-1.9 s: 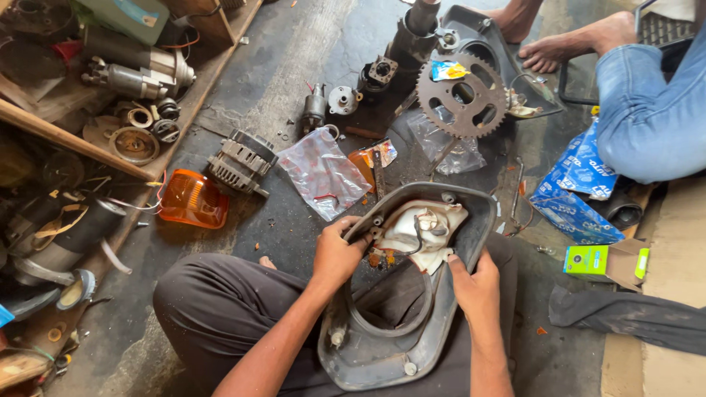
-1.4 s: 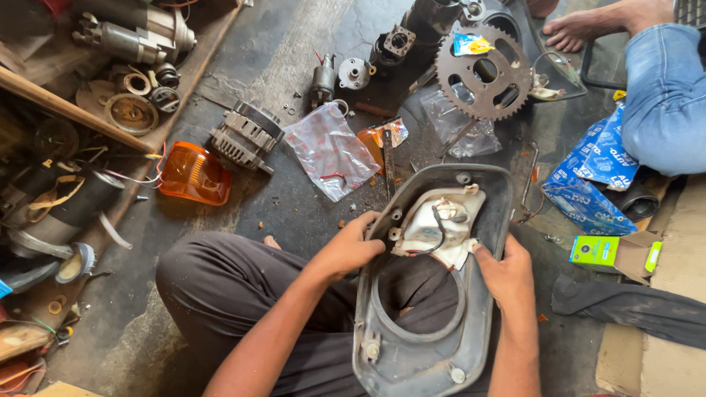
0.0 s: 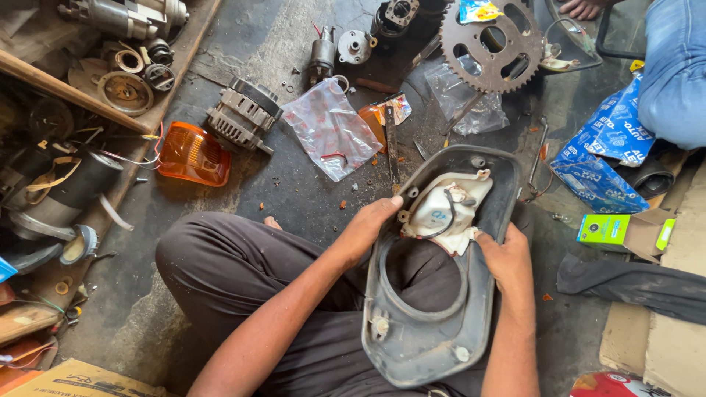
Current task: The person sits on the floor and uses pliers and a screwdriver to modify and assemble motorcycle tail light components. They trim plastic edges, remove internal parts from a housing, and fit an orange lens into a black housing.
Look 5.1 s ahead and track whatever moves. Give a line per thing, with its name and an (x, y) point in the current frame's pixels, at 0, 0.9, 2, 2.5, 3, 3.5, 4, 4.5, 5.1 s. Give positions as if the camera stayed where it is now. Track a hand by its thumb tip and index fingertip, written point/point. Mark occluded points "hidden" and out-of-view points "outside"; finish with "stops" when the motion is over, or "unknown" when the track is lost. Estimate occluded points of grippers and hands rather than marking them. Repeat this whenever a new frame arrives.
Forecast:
black lamp housing with orange lens: (439, 262) (429, 259) (442, 262) (439, 260) (437, 252) (433, 241) (436, 247) (435, 251) (439, 258)
left hand: (396, 199)/(407, 213) (394, 216)/(391, 201) (400, 213)/(393, 198) (397, 210)/(391, 197) (396, 204)/(392, 194) (389, 199)/(383, 187) (390, 203)/(385, 191) (390, 204)/(385, 190) (393, 209)/(388, 196)
right hand: (479, 232)/(480, 221) (479, 236)/(485, 225) (491, 239)/(499, 229) (487, 233)/(492, 225) (493, 239)/(508, 213) (561, 237)/(559, 238) (483, 233)/(503, 201) (487, 219)/(487, 222) (478, 228)/(482, 227)

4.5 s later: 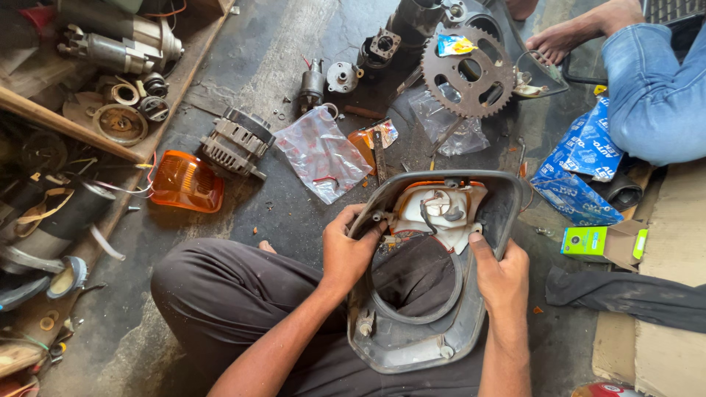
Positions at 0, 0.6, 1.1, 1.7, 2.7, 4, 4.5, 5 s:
black lamp housing with orange lens: (428, 268) (431, 275) (431, 275) (431, 283) (344, 159) (333, 161) (337, 158) (334, 143)
dusty black lamp housing with green connector: (514, 44) (514, 44) (514, 44) (514, 44) (514, 44) outside (590, 15) (378, 310)
left hand: (383, 224)/(377, 211) (386, 229)/(380, 217) (385, 229)/(380, 217) (393, 233)/(387, 220) (322, 125)/(308, 117) (315, 101)/(300, 94) (334, 122)/(304, 91) (373, 250)/(404, 241)
right hand: (475, 236)/(475, 239) (468, 245)/(471, 243) (463, 245)/(469, 241) (480, 249)/(480, 242) (500, 245)/(491, 232) (557, 48)/(532, 45) (576, 135)/(555, 119) (478, 276)/(466, 262)

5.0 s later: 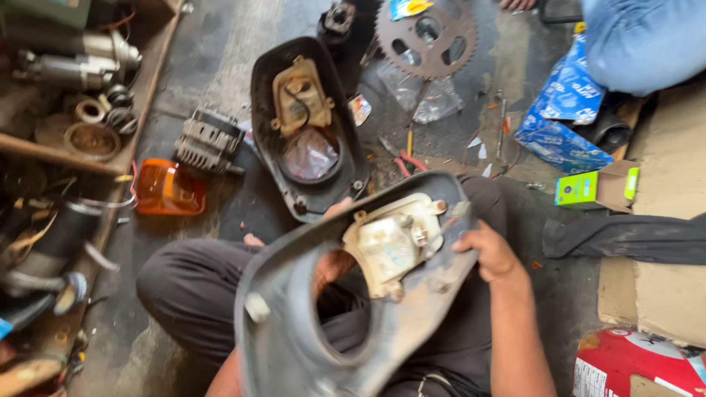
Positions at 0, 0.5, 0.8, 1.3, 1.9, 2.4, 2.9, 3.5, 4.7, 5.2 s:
dusty black lamp housing with green connector: (353, 285) (371, 280) (391, 259) (386, 262) (372, 262) (358, 266) (361, 266) (361, 276) (367, 278) (354, 273)
green-handled screwdriver with yellow shaft: (409, 149) (409, 149) (409, 149) (409, 149) (409, 149) (392, 148) (463, 169) (390, 243) (352, 216) (354, 210)
left hand: (339, 227)/(372, 214) (362, 212)/(380, 183) (342, 201)/(346, 167) (350, 198)/(346, 181) (326, 194)/(323, 183) (282, 194)/(313, 184) (289, 187)/(316, 182) (294, 192)/(319, 191) (317, 214)/(320, 188) (317, 209)/(303, 192)
right hand: (458, 239)/(447, 227) (417, 201)/(409, 199) (446, 174)/(450, 161) (467, 208)/(468, 212) (414, 155)/(413, 149) (375, 166)/(392, 143) (488, 186)/(478, 165) (412, 264)/(408, 239) (410, 241)/(384, 210) (387, 213)/(403, 195)

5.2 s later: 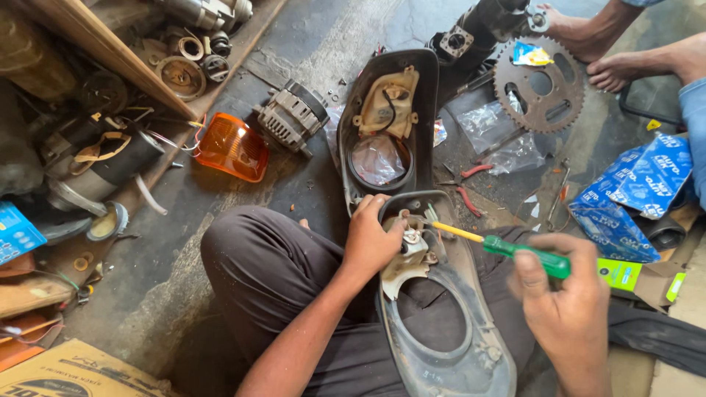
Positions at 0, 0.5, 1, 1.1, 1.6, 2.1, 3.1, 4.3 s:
green-handled screwdriver with yellow shaft: (491, 244) (512, 255) (483, 245) (484, 238) (499, 258) (582, 262) (624, 278) (579, 290)
left hand: (402, 220)/(392, 200) (403, 219)/(391, 198) (406, 217)/(394, 195) (405, 218)/(402, 198) (407, 220)/(410, 201) (414, 218)/(418, 200) (420, 218)/(424, 202) (421, 221)/(420, 203)
right hand: (511, 254)/(531, 242) (506, 265)/(535, 242) (452, 234)/(471, 220) (450, 237)/(464, 222) (446, 231)/(458, 218) (450, 230)/(467, 215) (461, 239)/(478, 235) (456, 239)/(471, 233)

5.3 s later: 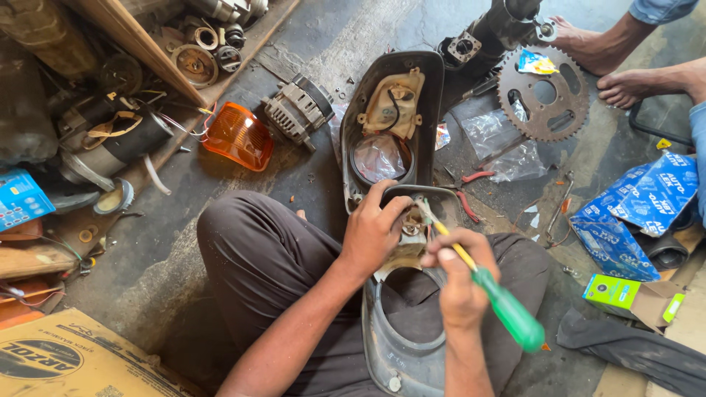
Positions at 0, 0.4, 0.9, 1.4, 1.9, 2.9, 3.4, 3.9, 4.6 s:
dusty black lamp housing with green connector: (414, 292) (418, 292) (419, 293) (413, 288) (425, 292) (434, 296) (433, 294) (434, 296) (437, 298)
green-handled screwdriver with yellow shaft: (481, 276) (542, 299) (427, 234) (428, 231) (525, 215) (515, 264) (486, 253) (485, 260) (485, 251)
left hand: (405, 216)/(408, 198) (405, 203)/(401, 192) (394, 196)/(403, 192) (398, 199)/(408, 195) (399, 206)/(399, 182) (410, 207)/(408, 194) (409, 206)/(404, 193) stops
right hand: (449, 251)/(446, 238) (519, 267)/(513, 257) (411, 218)/(422, 200) (405, 209)/(414, 192) (518, 191)/(524, 190) (511, 257)/(605, 249) (487, 245)/(541, 233) (510, 250)/(523, 247) (548, 239)/(514, 241)

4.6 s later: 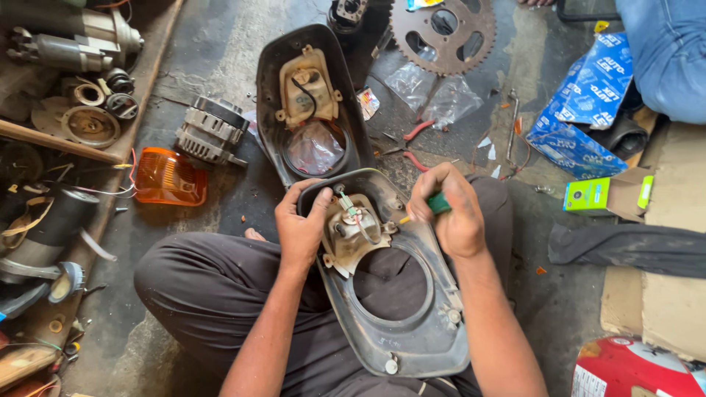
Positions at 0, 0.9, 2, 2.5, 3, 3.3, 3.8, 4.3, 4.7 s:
dusty black lamp housing with green connector: (388, 273) (387, 299) (399, 257) (407, 275) (406, 277) stops
green-handled screwdriver with yellow shaft: (430, 207) hidden (475, 152) stops
red-handled needle-nose pliers: (409, 143) (409, 143) (416, 131) (549, 155) (420, 270) (397, 268) (397, 272) (396, 271) (393, 266)
left hand: (329, 190)/(324, 183) (290, 226)/(320, 223) (329, 255)/(351, 215) (354, 230)/(373, 220) (362, 217)/(386, 229) (361, 217)/(384, 225) (362, 228)/(383, 232) (359, 238)/(382, 222) (351, 237)/(376, 230)
right hand: (455, 185)/(432, 195) (439, 131)/(451, 122) (387, 160)/(383, 151) (559, 184)/(566, 173) (415, 285)/(421, 276) (399, 288)/(397, 272) (393, 288)/(401, 279) (389, 284)/(400, 270) (389, 277)/(405, 264)

